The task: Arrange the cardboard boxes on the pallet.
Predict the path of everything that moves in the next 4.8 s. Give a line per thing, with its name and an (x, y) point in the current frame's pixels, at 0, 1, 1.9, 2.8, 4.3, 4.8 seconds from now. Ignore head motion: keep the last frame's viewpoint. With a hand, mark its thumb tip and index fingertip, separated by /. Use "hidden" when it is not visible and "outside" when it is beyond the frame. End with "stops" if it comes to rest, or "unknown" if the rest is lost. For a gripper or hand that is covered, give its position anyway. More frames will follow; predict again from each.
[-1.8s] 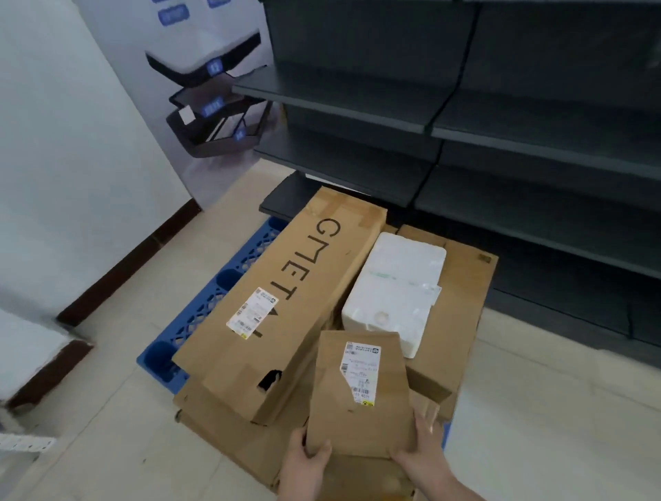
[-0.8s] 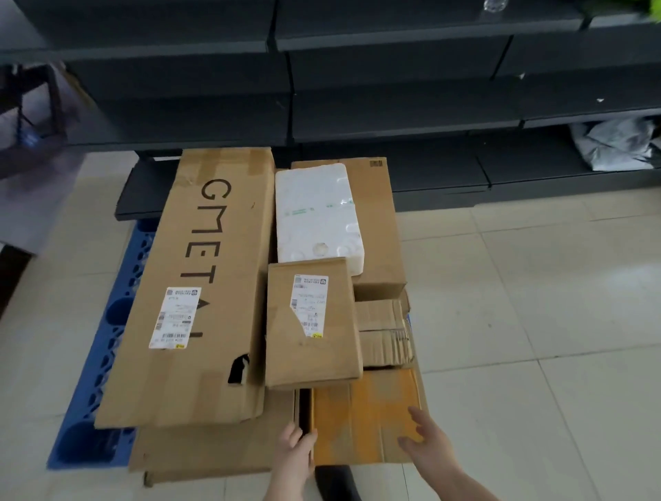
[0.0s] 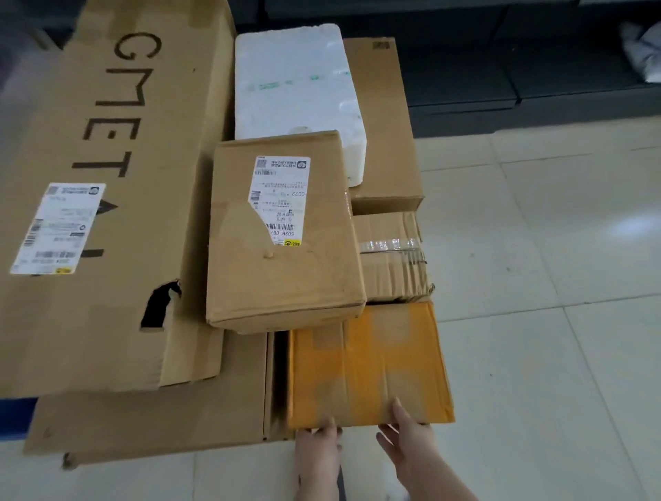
orange-taped cardboard box: (368, 367) (374, 347) stops
long GMETAL cardboard box: (98, 176) (98, 176) (98, 176) (98, 176) (166, 191) (129, 181)
flat cardboard box marked L: (155, 415) (155, 415) (185, 393) (161, 409) stops
large flat worn cardboard box: (165, 451) (165, 451) (165, 451) (237, 414) (240, 402) (240, 402)
left hand: (330, 416)/(329, 426) (210, 490)/(210, 479) (198, 465)/(187, 439) (121, 481)/(106, 451) outside unknown
right hand: (389, 401)/(399, 408) (262, 467)/(286, 457) (265, 434)/(278, 426) (243, 447)/(246, 437) (102, 442)/(187, 377) unknown

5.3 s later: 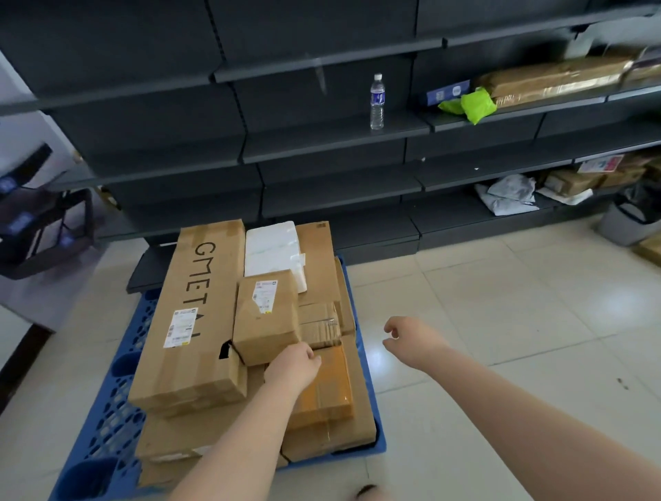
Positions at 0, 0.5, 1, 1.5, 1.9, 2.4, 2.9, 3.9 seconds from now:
left hand: (317, 351)/(314, 357) (351, 269)/(350, 276) (379, 234)/(382, 238) (351, 221)/(358, 217) (331, 208)/(329, 218) (327, 229)/(327, 237) (324, 261)/(315, 270) (339, 287)/(332, 299)
right hand: (385, 337)/(385, 325) (397, 246)/(394, 243) (413, 201)/(408, 204) (373, 190)/(369, 195) (338, 192)/(331, 195) (315, 210)/(309, 212) (307, 237)/(304, 232) (328, 260)/(321, 262)

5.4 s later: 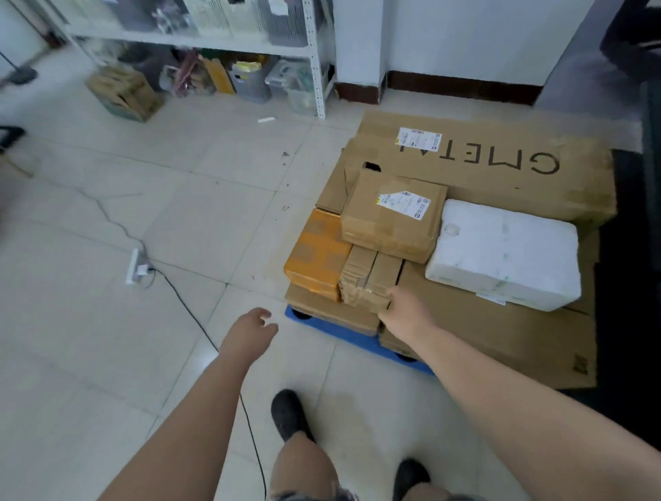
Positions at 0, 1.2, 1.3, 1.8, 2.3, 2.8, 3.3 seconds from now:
left hand: (273, 324)/(268, 315) (108, 110)/(116, 111) (122, 97)/(130, 99) (195, 35)/(202, 41) (290, 39)/(294, 48) (329, 102)/(328, 107) (341, 149)/(339, 146)
right hand: (384, 309)/(381, 299) (185, 101)/(194, 100) (194, 91)/(205, 92) (237, 58)/(250, 63) (299, 66)/(304, 78) (318, 110)/(318, 123) (338, 152)/(341, 154)

